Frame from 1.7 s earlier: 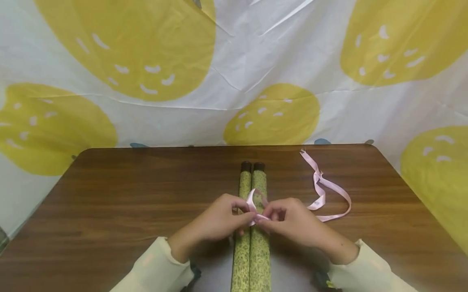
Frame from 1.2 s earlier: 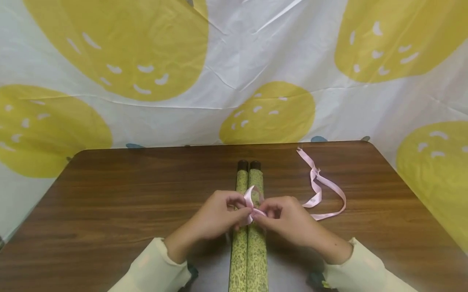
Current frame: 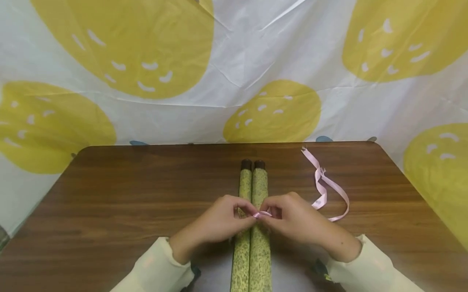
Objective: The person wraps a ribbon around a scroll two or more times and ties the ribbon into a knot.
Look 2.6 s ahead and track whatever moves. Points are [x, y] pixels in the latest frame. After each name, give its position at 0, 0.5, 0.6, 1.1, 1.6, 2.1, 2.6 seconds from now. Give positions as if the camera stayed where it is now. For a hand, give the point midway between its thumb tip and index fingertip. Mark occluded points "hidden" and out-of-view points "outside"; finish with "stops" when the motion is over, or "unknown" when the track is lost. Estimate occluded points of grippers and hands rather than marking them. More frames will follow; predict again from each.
pink satin ribbon: [260, 214] [258, 216] [257, 216] [253, 217] [251, 216] [257, 215] [256, 213]
left hand: [253, 214] [255, 224] [256, 226] [249, 226] unknown

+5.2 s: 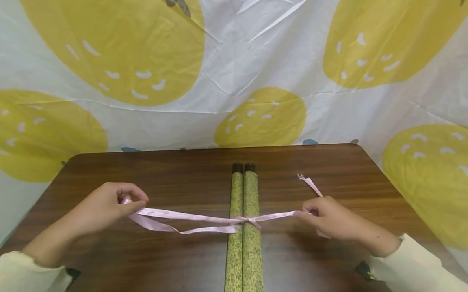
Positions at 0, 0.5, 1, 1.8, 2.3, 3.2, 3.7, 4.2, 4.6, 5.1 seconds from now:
left hand: [151, 200] [139, 200] [139, 202] [164, 205] [215, 226] [217, 225] [235, 220] [243, 219] [242, 217] [242, 214]
right hand: [294, 214] [299, 215] [305, 220] [299, 223] [310, 205] [315, 199] [281, 182] [250, 181] [244, 187] [245, 199]

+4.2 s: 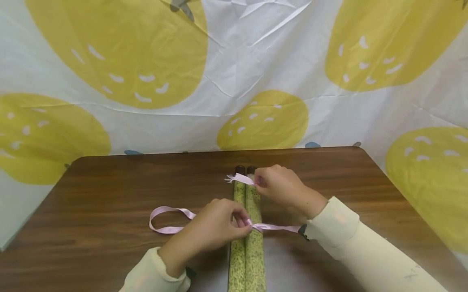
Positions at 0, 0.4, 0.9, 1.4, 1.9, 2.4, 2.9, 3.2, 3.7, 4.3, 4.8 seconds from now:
pink satin ribbon: [256, 227] [258, 227] [258, 227] [252, 222] [246, 225] stops
left hand: [246, 221] [246, 220] [245, 216] [246, 215] [238, 190] [237, 192] [220, 196] [205, 209] [213, 255] [258, 276] [263, 263]
right hand: [253, 183] [246, 190] [248, 202] [248, 216] stops

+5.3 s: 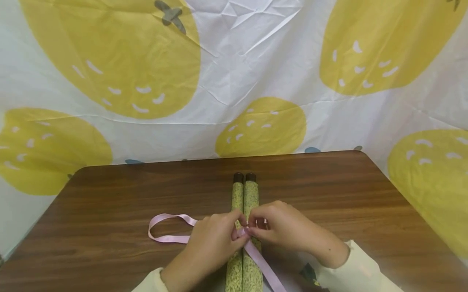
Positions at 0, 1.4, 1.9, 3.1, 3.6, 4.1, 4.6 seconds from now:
left hand: [242, 224] [237, 221] [232, 218] [224, 217] [223, 218] [222, 221] [219, 224]
right hand: [244, 225] [273, 254] [300, 245] [334, 230] [334, 228] [335, 229] [338, 231]

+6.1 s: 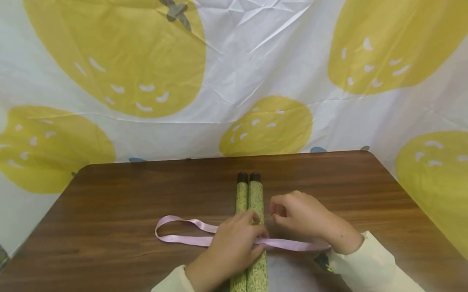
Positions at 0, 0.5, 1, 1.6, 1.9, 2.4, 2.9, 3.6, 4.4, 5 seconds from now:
pink satin ribbon: [263, 242] [262, 241] [263, 236] [254, 233] [254, 233] [251, 231] [251, 231] [253, 228] stops
left hand: [261, 234] [261, 233] [252, 227] [244, 225] [246, 225] [244, 222] [242, 221] [245, 219] [246, 216] [239, 215]
right hand: [267, 211] [263, 216] [260, 219] [250, 225] [250, 224] [250, 231] [250, 230] [247, 221] [251, 215] [259, 210]

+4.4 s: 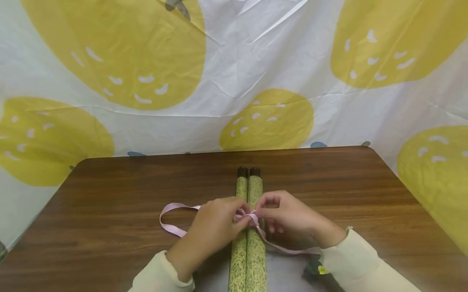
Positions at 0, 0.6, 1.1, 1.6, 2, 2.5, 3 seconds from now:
pink satin ribbon: [253, 218] [252, 220] [249, 226] [250, 228] [254, 229] stops
left hand: [246, 211] [239, 211] [231, 222] [227, 221] [225, 229] [231, 221] [228, 219]
right hand: [250, 211] [259, 205] [264, 211] [268, 221] [274, 220] [277, 216] [280, 216]

